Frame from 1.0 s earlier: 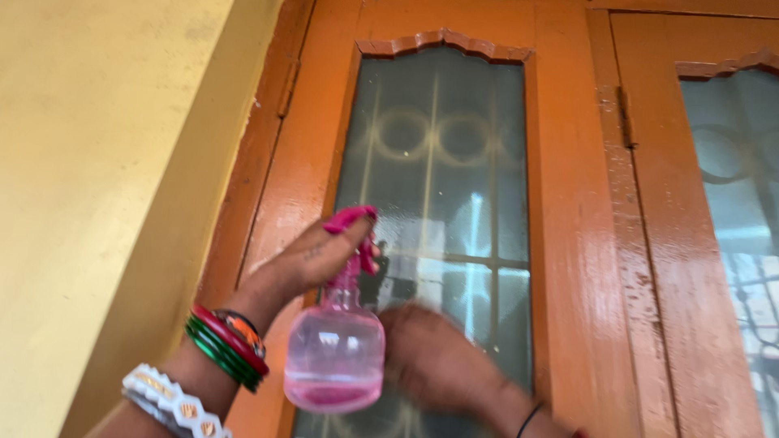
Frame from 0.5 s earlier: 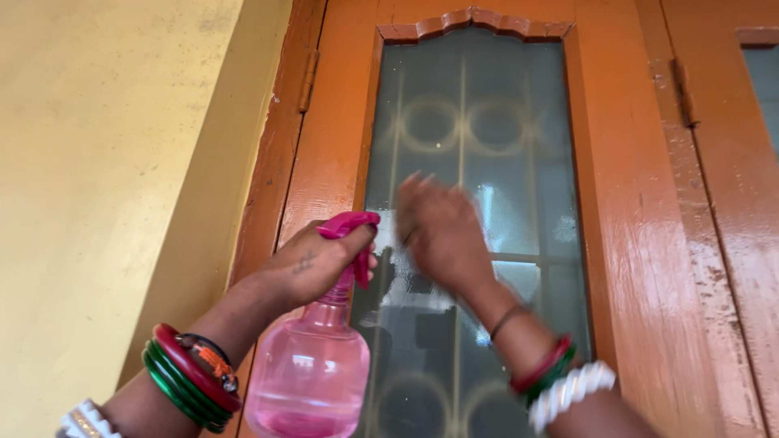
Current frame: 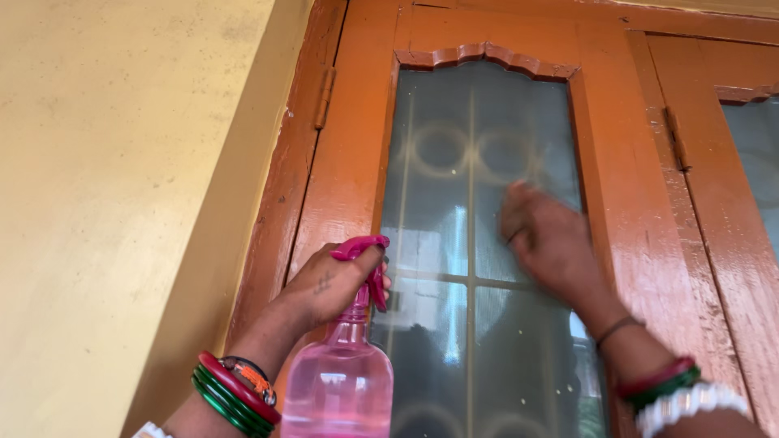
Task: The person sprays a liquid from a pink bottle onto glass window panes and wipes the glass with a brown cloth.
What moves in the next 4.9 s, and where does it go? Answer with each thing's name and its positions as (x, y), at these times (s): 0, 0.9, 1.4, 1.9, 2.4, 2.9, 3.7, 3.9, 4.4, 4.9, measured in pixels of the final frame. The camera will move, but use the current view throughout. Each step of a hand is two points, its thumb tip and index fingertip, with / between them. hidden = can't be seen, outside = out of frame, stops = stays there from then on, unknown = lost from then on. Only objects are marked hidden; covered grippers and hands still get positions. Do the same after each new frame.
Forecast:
pink spray bottle: (343, 361) (330, 383) (329, 373) (334, 390) (343, 389) (348, 430) (344, 428) outside outside (340, 432)
brown cloth: (511, 221) (435, 207) (394, 199) outside (393, 208) (537, 267) (433, 240) (405, 389) (490, 315) (484, 258)
left hand: (379, 246)/(384, 276) (369, 266)/(378, 296) (368, 258)/(378, 292) (373, 269)/(382, 300) (382, 275)/(384, 314) (394, 312)/(392, 352) (380, 314)/(399, 335) (389, 321)/(398, 350) (395, 320)/(395, 348) (393, 327)/(395, 355)
right hand: (518, 233)/(513, 210) (428, 352)/(387, 326) (402, 215)/(394, 173) outside/(383, 436) (400, 223)/(405, 179) (541, 290)/(557, 241) (443, 257)/(442, 223) (418, 389)/(400, 341) (508, 336)/(498, 287) (503, 277)/(491, 227)

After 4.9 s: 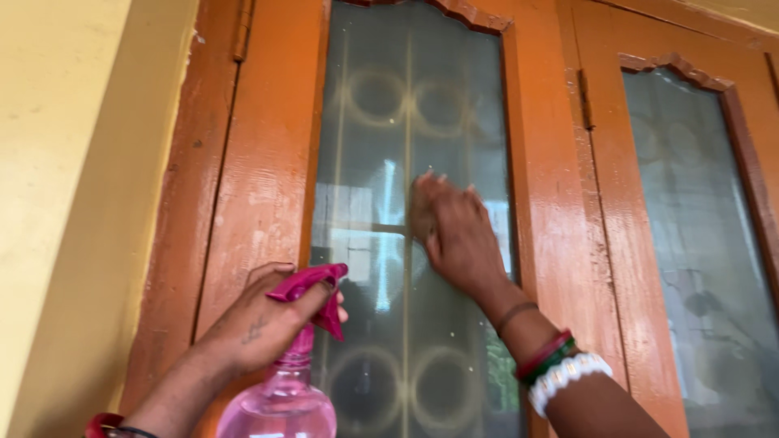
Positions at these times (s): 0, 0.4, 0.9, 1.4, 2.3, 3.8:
pink spray bottle: (285, 387) (267, 415) outside outside outside outside
brown cloth: (421, 213) (312, 356) (389, 235) (332, 429) outside outside
left hand: (334, 283)/(337, 309) (306, 303)/(325, 323) (304, 336)/(316, 360) (306, 335)/(317, 357) outside outside
right hand: (438, 230)/(428, 183) (319, 361)/(322, 300) (410, 248)/(392, 203) outside/(325, 393) outside outside

